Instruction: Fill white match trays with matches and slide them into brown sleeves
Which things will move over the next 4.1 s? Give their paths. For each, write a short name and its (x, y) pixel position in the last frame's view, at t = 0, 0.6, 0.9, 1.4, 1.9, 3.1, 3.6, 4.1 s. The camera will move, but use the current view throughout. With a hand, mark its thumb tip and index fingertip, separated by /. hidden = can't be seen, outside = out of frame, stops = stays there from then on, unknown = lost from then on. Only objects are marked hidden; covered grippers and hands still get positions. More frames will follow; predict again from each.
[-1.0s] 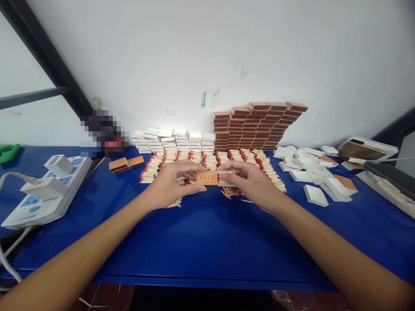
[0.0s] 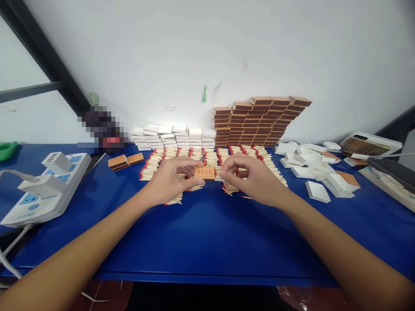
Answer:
brown matchbox sleeve: (204, 173) (209, 173) (221, 183) (211, 175) (136, 155) (133, 156) (124, 155) hidden
left hand: (206, 182)/(206, 167) (209, 187)/(210, 168) (222, 201)/(220, 177) (208, 184)/(210, 164) (137, 160)/(133, 151) (134, 165)/(130, 150) (127, 164)/(120, 150) unknown
right hand: (219, 172)/(225, 177) (221, 164)/(221, 167) (234, 157)/(212, 154) (240, 156)/(221, 148) (236, 152)/(221, 156) (235, 148)/(227, 157) (234, 147)/(229, 154) (233, 151)/(230, 156)

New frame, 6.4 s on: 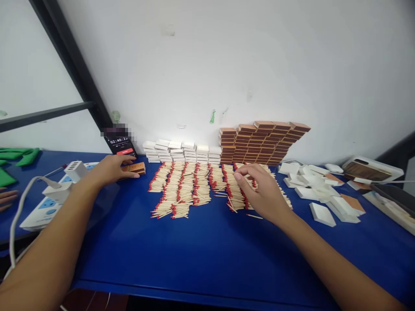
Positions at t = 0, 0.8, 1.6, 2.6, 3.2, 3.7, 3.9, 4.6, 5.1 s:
white match tray: hidden hidden (189, 147) (213, 218) (211, 212) stops
red-tipped matches: hidden hidden hidden hidden hidden (223, 194) (223, 195) (211, 203) (209, 216)
left hand: (142, 174)/(135, 158) (165, 164)/(165, 166) (164, 164)/(165, 166) (209, 227)/(210, 208) (206, 220)/(205, 208) (206, 218)/(206, 206) (206, 218)/(206, 206) (207, 218)/(205, 208) (207, 221)/(204, 210)
right hand: (236, 173)/(235, 177) (225, 127)/(228, 129) (184, 145)/(188, 144) (228, 207)/(237, 204) (228, 197)/(234, 201) (230, 197)/(234, 201) (229, 197)/(233, 202) (216, 203)/(220, 207) (218, 207)/(219, 211)

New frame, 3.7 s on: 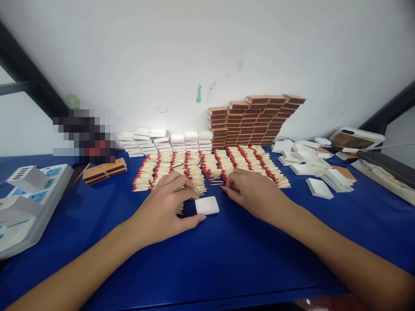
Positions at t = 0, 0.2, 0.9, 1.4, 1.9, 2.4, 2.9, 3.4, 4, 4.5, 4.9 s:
red-tipped matches: (218, 184) (218, 185) (207, 196) (206, 211) hidden hidden hidden hidden hidden hidden hidden
right hand: (226, 186)/(230, 190) (225, 187)/(230, 191) (212, 196)/(217, 200) (215, 199)/(216, 203) (218, 183)/(221, 188) (218, 188)/(221, 190) (215, 191)/(218, 198) (212, 205)/(214, 209) (220, 181)/(216, 181) (219, 176)/(218, 179) (218, 177)/(220, 182)

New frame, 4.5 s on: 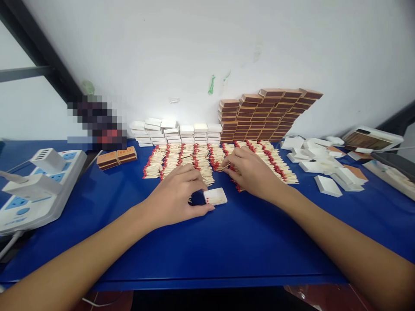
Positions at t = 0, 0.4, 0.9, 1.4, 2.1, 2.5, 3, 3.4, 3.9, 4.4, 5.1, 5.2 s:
white match tray: (215, 197) (215, 196) (214, 196) (213, 193) (211, 195) (213, 195) (212, 195) (212, 196) (211, 194) (205, 199) (201, 204) (203, 204)
left hand: (215, 207)/(207, 193) (214, 207)/(206, 194) (214, 207)/(206, 193) (212, 204)/(205, 192) (212, 205)/(205, 192) (212, 205)/(206, 192) (212, 205)/(205, 191) (211, 205)/(205, 191) (211, 203)/(205, 191) (201, 204)/(198, 196) (194, 211)/(193, 202) (195, 211)/(194, 202)
right hand: (227, 168)/(225, 170) (226, 168)/(227, 174) (226, 169)/(226, 172) (224, 171)/(227, 178) (213, 191)/(214, 197) (226, 169)/(221, 171) (223, 170)/(223, 174) (221, 173)/(221, 176) (216, 187)/(218, 190) (213, 186)/(203, 188) (212, 188)/(215, 191) (214, 187)/(217, 191)

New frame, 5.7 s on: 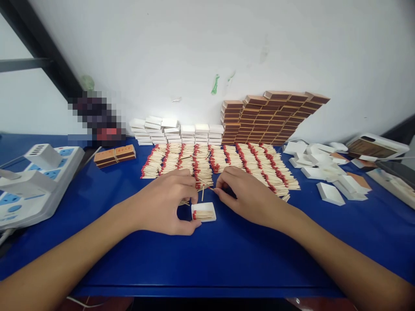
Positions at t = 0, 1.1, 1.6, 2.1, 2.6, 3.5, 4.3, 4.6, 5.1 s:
white match tray: (204, 213) (206, 213) (206, 205) (207, 206) (207, 216) (204, 202) stops
red-tipped match: (211, 188) (211, 193) (206, 204) hidden hidden hidden hidden hidden hidden
red-tipped match: hidden hidden hidden hidden hidden (216, 187) (218, 183) (216, 186) (204, 200)
left hand: (198, 222)/(193, 211) (198, 221)/(193, 212) (203, 214)/(194, 204) (204, 215)/(196, 205) (199, 226)/(194, 214) (199, 212)/(193, 200) (199, 213)/(193, 201) (200, 212)/(193, 200) (203, 211)/(193, 201)
right hand: (217, 190)/(221, 195) (216, 193)/(221, 197) (212, 205)/(214, 208) (216, 203)/(216, 204) (211, 187)/(210, 187) (223, 187)/(225, 190) (227, 184)/(228, 187) (225, 190)/(225, 191) (216, 202)/(214, 205)

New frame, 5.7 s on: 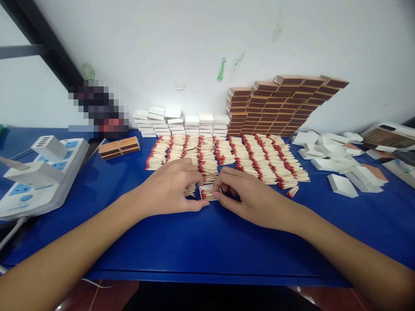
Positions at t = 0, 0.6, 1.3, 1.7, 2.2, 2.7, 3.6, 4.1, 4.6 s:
left hand: (208, 201)/(198, 192) (204, 209)/(198, 196) stops
right hand: (220, 193)/(219, 197) (213, 183)/(212, 184) (215, 190)/(215, 194) (217, 181)/(215, 184) (218, 183)/(219, 187) (216, 179)/(212, 182) (218, 183)/(219, 187) (218, 182)/(221, 185) (216, 182)/(216, 185)

